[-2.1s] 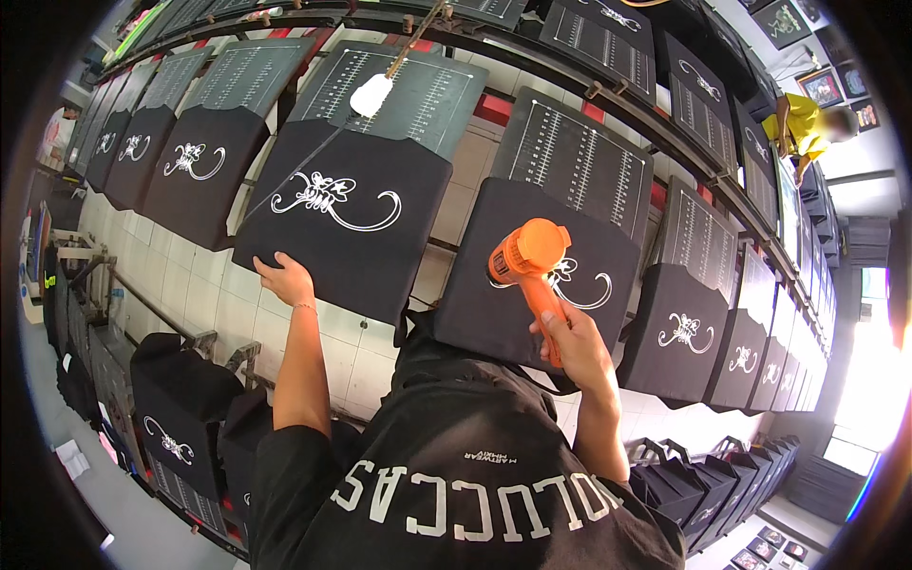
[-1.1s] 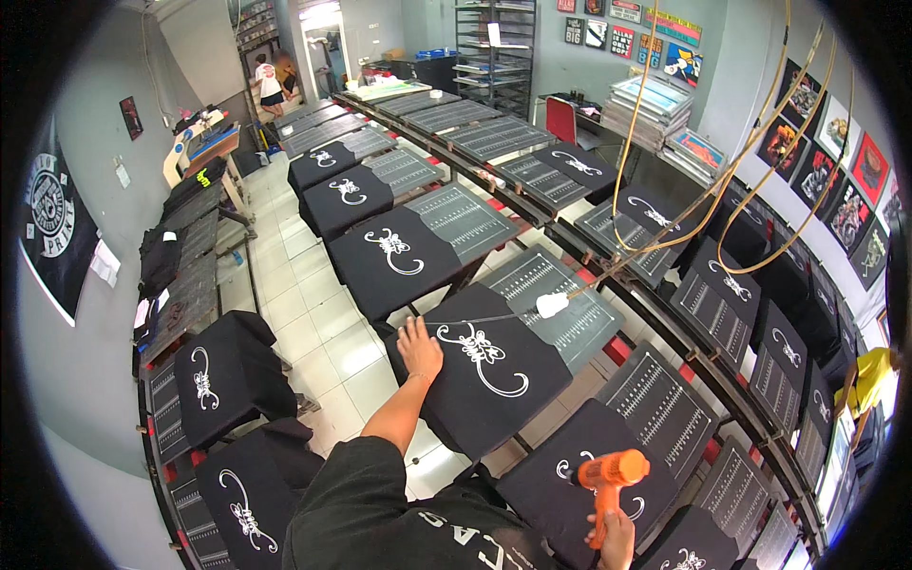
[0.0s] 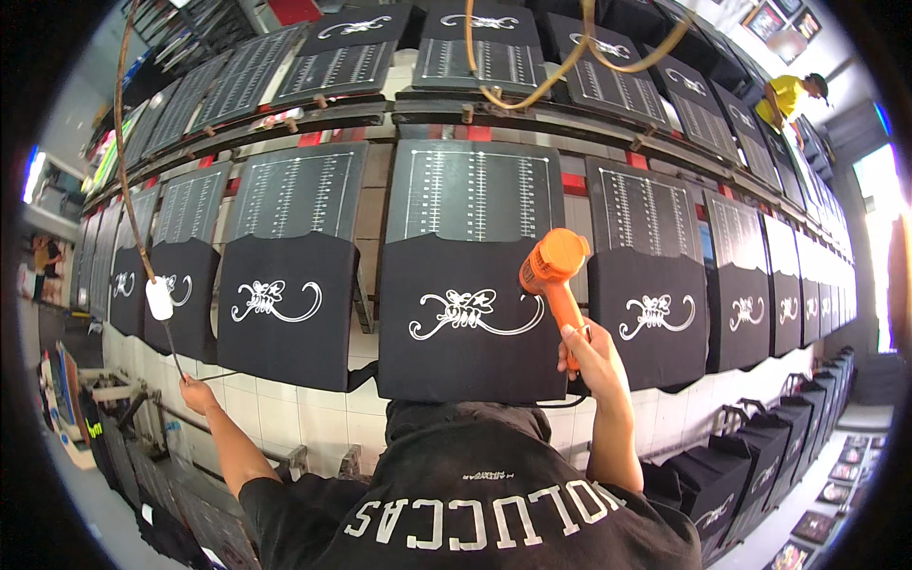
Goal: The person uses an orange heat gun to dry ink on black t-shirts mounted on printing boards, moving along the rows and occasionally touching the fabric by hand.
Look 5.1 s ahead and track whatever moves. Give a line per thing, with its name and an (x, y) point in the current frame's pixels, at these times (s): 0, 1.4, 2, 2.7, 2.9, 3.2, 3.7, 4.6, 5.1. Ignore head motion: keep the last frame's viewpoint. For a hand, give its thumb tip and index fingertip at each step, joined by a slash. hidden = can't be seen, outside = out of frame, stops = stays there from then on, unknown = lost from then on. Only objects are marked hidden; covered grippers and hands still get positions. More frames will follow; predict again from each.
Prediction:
orange heat gun: (556, 279) (565, 287) (573, 301) (566, 316) (560, 321) (543, 330) (524, 327) (497, 295) (500, 295)
power cord with white plug: (160, 298) (247, 234) (252, 213) stops
left hand: (185, 372)/(185, 375) (219, 318)/(212, 322) (282, 320)/(271, 308) (375, 317)/(374, 308) (380, 313)/(376, 306) stops
right hand: (564, 327)/(561, 334) (562, 331)/(559, 341) (569, 347)/(565, 355) (562, 362)/(558, 370) (554, 367)/(551, 375) (543, 377)/(540, 385) (524, 379)/(523, 383) (499, 344)/(500, 350) (505, 344)/(505, 350)

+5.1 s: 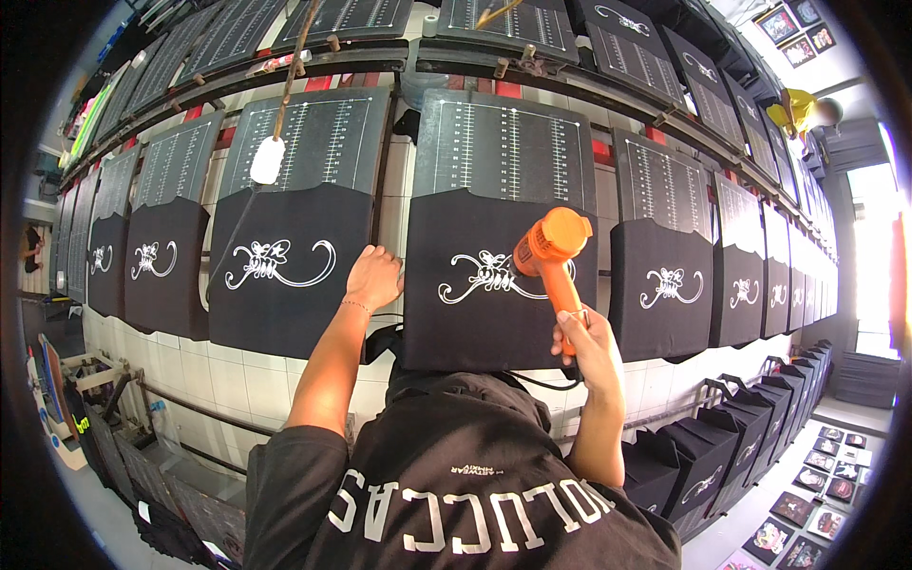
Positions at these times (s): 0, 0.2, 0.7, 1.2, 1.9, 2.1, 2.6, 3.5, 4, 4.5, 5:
orange heat gun: (554, 259) (562, 264) (564, 246) (540, 247) (513, 242) (541, 258) (541, 270) (519, 283) (511, 267) (484, 248) (480, 247)
left hand: (405, 274)/(392, 268) (404, 273)/(392, 269) (402, 269)/(393, 270) (401, 268)/(397, 267) (406, 264)/(401, 267) (407, 265)/(402, 267) (407, 264)/(401, 268) (407, 263)/(401, 267) (407, 264)/(403, 267) (400, 260)/(397, 265) (407, 270)/(411, 251)
right hand: (561, 310)/(557, 317) (568, 318)/(564, 322) (567, 295)/(561, 305) (540, 301)/(536, 313) (514, 296)/(513, 303) (535, 307)/(532, 316) (540, 321)/(533, 324) (522, 339)/(516, 340) (511, 322)/(506, 326) (489, 304)/(486, 308) (483, 306)/(483, 309)

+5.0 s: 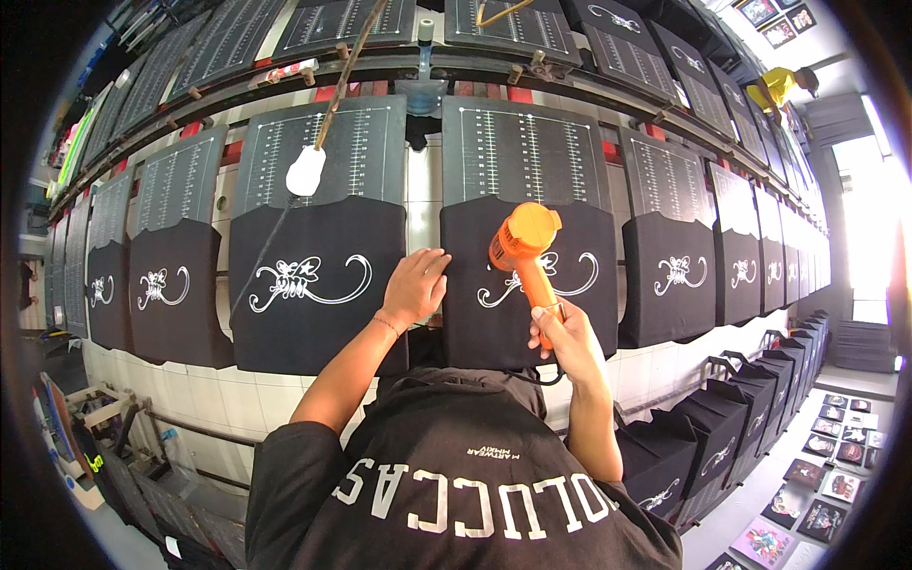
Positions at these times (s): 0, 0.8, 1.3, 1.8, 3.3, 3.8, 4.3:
orange heat gun: (526, 254) (544, 275) (581, 280) (556, 285) (512, 296) (516, 294) (418, 295)
power cord with white plug: (305, 171) (305, 171) (305, 171) (305, 171) (305, 171) (305, 171) (132, 321)
left hand: (443, 279)/(446, 260) (461, 319)/(456, 291) (466, 374)/(462, 332) (482, 392)/(481, 353) (239, 323)/(226, 320) (232, 322)/(228, 323) (174, 376)/(176, 381)
right hand: (535, 309)/(531, 310) (556, 326)/(552, 331) (581, 327)/(575, 332) (567, 337)/(560, 341) (515, 347)/(510, 350) (515, 348)/(511, 350) (433, 354)/(431, 359)

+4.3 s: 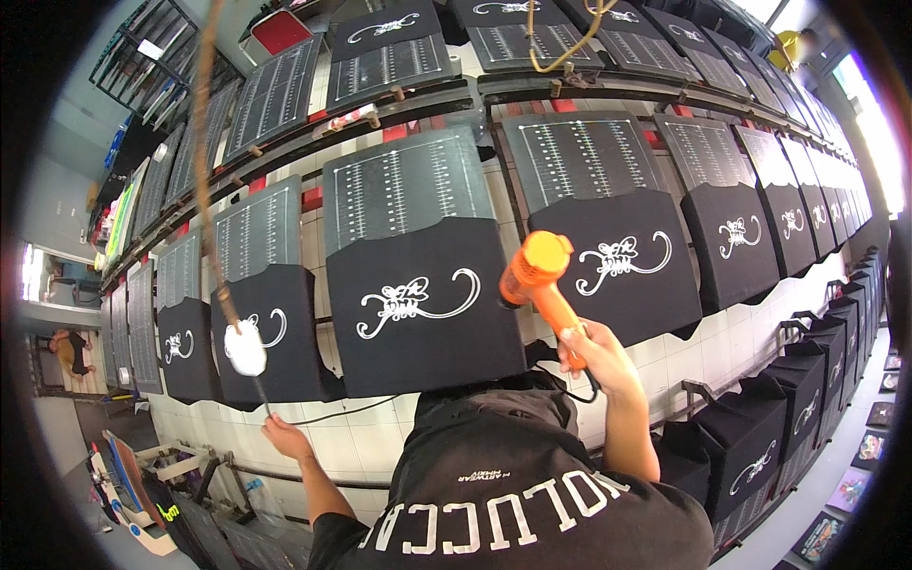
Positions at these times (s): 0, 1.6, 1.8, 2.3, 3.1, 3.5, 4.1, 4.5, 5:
orange heat gun: (540, 282) (471, 256) (474, 258) (476, 272) (468, 297) (454, 304) (427, 303) (407, 293) (397, 299)
power cord with white plug: (245, 348) (219, 252) stops
left hand: (273, 415)/(275, 421) (243, 359)/(227, 355) (285, 346)/(272, 332) (334, 324)/(330, 298) (342, 327)/(335, 303) (343, 326)/(337, 315) (342, 322)/(337, 323) stops
right hand: (563, 330)/(559, 338) (475, 302)/(479, 311) (477, 305)/(482, 314) (488, 318)/(491, 329) (482, 348)/(485, 350) (469, 353)/(473, 353) (444, 352)/(450, 351) (423, 340)/(430, 343) (410, 345)/(417, 349)

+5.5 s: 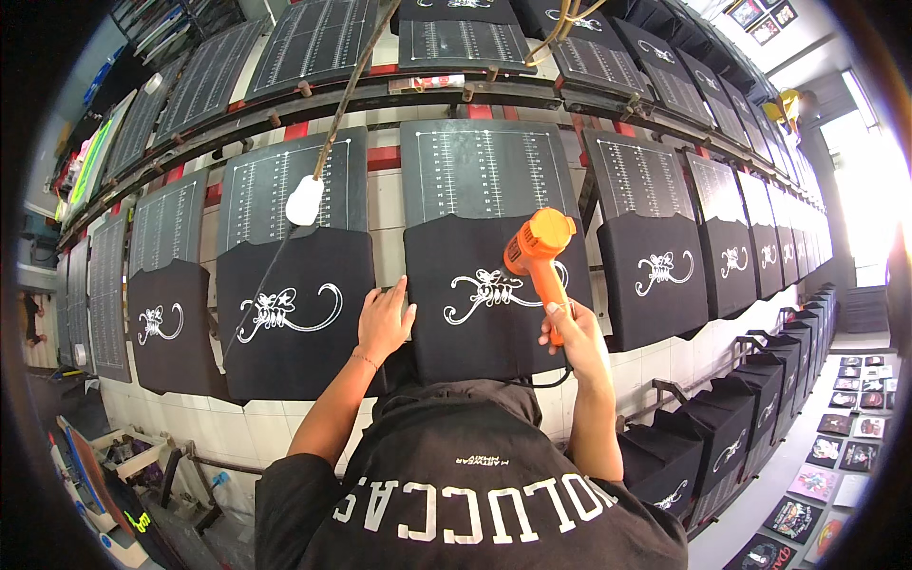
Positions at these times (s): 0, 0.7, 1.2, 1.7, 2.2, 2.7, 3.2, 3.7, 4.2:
orange heat gun: (540, 255) (551, 256) (554, 272) (522, 262) (505, 256) (532, 274) (540, 286) (525, 293) (510, 281)
left hand: (412, 306)/(403, 279) (419, 262)/(402, 237) (418, 297)/(405, 277) (415, 286)/(404, 273) (412, 314)/(399, 293) (288, 358)/(262, 349) (279, 370)/(261, 371) stops
right hand: (549, 305)/(545, 313) (555, 304)/(551, 313) (556, 319)/(551, 327) (531, 312)/(527, 320) (518, 306)/(514, 310) (543, 320)/(539, 329) (555, 334)/(549, 337) (544, 340)/(539, 343) (528, 329)/(525, 335)

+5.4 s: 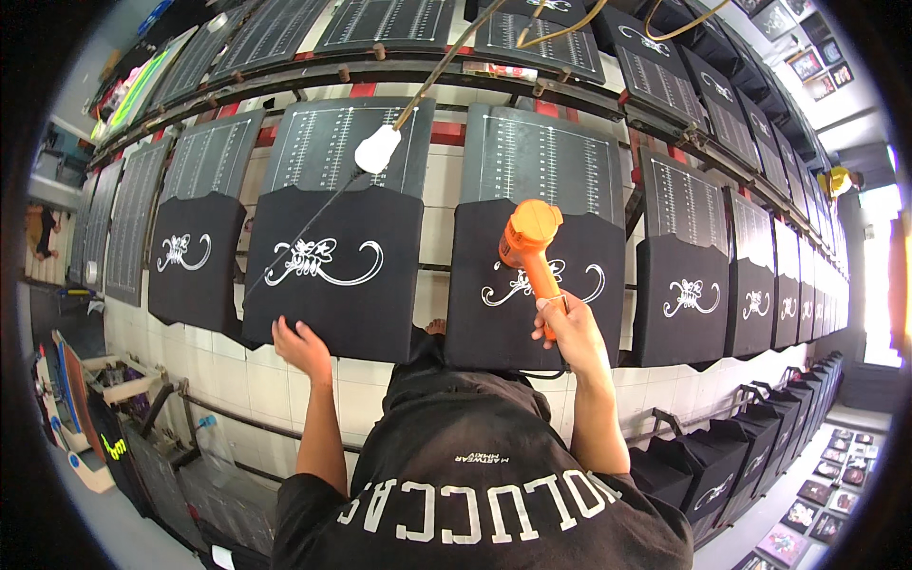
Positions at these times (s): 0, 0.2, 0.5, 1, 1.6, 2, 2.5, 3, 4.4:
orange heat gun: (530, 251) (554, 261) (584, 277) (561, 288) (551, 278) (543, 287) (522, 298) (514, 281) (377, 241)
power cord with white plug: (378, 148) (378, 148) (378, 148) (378, 148) (378, 148) (378, 148) (378, 148) (378, 148) (85, 221)
left hand: (296, 325)/(279, 319) (276, 348)/(268, 346) (355, 397)/(359, 394) unknown
right hand: (540, 301)/(538, 307) (557, 311)/(552, 315) (576, 325)/(569, 330) (563, 336)/(555, 341) (546, 328)/(541, 331) (546, 337)/(541, 344) (529, 353)/(524, 355) (522, 337)/(517, 336) (387, 297)/(391, 309)

